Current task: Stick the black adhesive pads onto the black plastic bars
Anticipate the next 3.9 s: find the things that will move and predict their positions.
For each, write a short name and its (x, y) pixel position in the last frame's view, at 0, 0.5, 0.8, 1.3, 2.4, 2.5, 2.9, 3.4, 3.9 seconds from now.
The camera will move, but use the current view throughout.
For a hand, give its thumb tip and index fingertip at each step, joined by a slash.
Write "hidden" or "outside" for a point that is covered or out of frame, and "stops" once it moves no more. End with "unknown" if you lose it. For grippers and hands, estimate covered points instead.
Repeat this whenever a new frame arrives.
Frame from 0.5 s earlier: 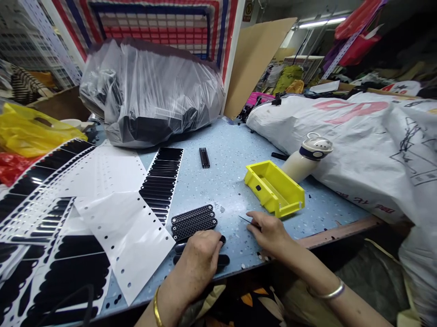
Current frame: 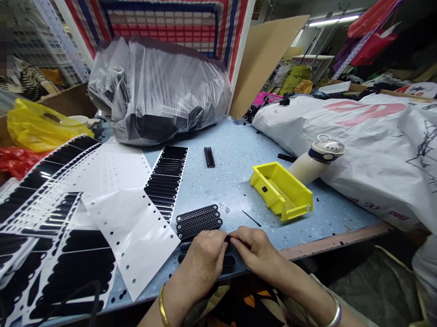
black adhesive pad: (227, 239) (207, 243) stops
left hand: (221, 242)/(227, 251) (188, 244)/(198, 246) (188, 247)/(193, 248) (187, 247)/(194, 249) (187, 248)/(194, 250) (187, 248)/(194, 250) (188, 248)/(194, 248) (188, 249)/(195, 249) (189, 249)/(193, 245)
right hand: (232, 237)/(229, 249) (227, 235)/(228, 242) (224, 233)/(228, 241) (220, 234)/(230, 243) (227, 241)/(234, 248) (226, 241)/(235, 249) (227, 240)/(235, 248) (227, 230)/(233, 244) (224, 230)/(236, 250)

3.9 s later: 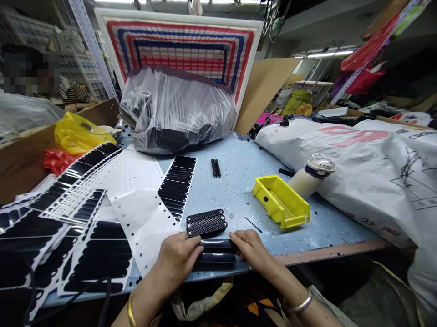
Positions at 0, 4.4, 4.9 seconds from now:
sheet of black adhesive pads: (178, 185) (163, 230) (5, 102)
left hand: (198, 244)/(202, 241) (131, 285)/(150, 267) outside

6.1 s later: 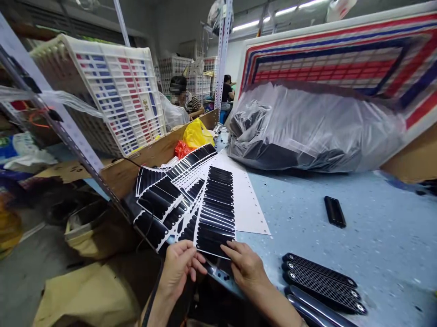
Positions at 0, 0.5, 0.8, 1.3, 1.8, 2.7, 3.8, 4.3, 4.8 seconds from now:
sheet of black adhesive pads: (217, 209) (223, 215) (224, 216) (226, 215) (226, 218) (221, 215) (230, 222) stops
black adhesive pad: hidden hidden hidden hidden hidden (297, 238) (340, 299) (366, 307) (331, 296)
black lattice plastic bar: (324, 293) (324, 293) (324, 293) (324, 293) (324, 293) (324, 293) hidden (334, 305) (331, 302)
left hand: (203, 244)/(199, 252) (207, 253)/(206, 258) (209, 254)/(205, 259) (213, 257)/(209, 262) (212, 255)/(210, 259) (205, 251)/(200, 249) (327, 268)/(309, 277) (293, 283)/(289, 283) (292, 282)/(298, 277)
right hand: (237, 258)/(219, 246) (215, 267)/(212, 269) (215, 270)/(212, 270) (221, 267)/(214, 254) (226, 266)/(219, 261) (321, 251)/(305, 244) (372, 320)/(349, 302) (386, 325)/(374, 322) outside/(361, 319)

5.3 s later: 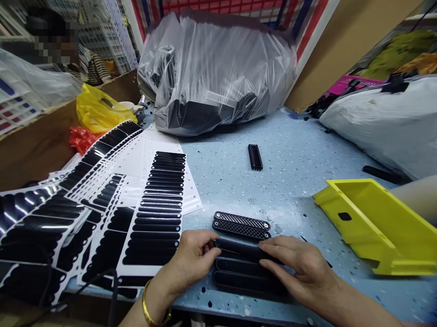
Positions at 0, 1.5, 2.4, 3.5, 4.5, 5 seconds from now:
black adhesive pad: (240, 245) (238, 248) (241, 250) (241, 252) (242, 252) (246, 253)
black lattice plastic bar: (240, 253) (238, 254) (243, 256) (244, 259) (246, 259) (250, 261)
left hand: (217, 250)/(224, 244) (215, 245)/(222, 244) (217, 238)/(219, 248) (217, 239)/(218, 250) (220, 242)/(219, 249) (220, 242)/(218, 249)
right hand: (268, 254)/(256, 249) (264, 256)/(257, 261) (265, 258)/(253, 252) (270, 262)/(260, 254) (278, 262)/(261, 254) (295, 260)/(273, 248)

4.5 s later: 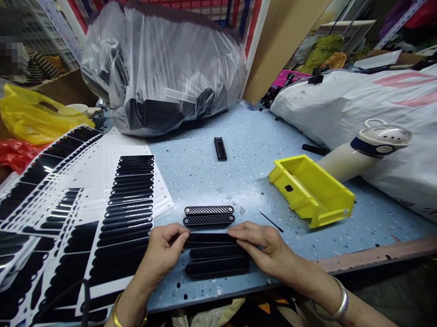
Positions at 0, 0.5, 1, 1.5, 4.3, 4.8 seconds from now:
left hand: (189, 233)/(190, 241) (189, 233)/(190, 241) (188, 233)/(189, 242) (169, 243)/(171, 237) unknown
right hand: (239, 238)/(225, 235) (250, 233)/(234, 227) (234, 229)/(240, 244) (236, 223)/(234, 221) unknown

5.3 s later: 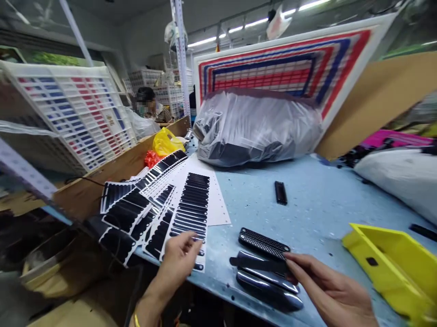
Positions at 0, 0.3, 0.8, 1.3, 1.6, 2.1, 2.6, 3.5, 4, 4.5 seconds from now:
black adhesive pad: (259, 265) (278, 281) (278, 268) (298, 261) (272, 249) (266, 250) stops
left hand: (201, 243)/(199, 240) (250, 272)/(245, 281) (260, 254)/(271, 259) (239, 241)/(239, 237) (242, 247)/(245, 249) (242, 249)/(248, 246) stops
right hand: (287, 266)/(283, 260) (327, 283)/(308, 281) (302, 278)/(303, 298) (305, 268)/(304, 272) (292, 260)/(289, 262) (281, 254)/(276, 253) stops

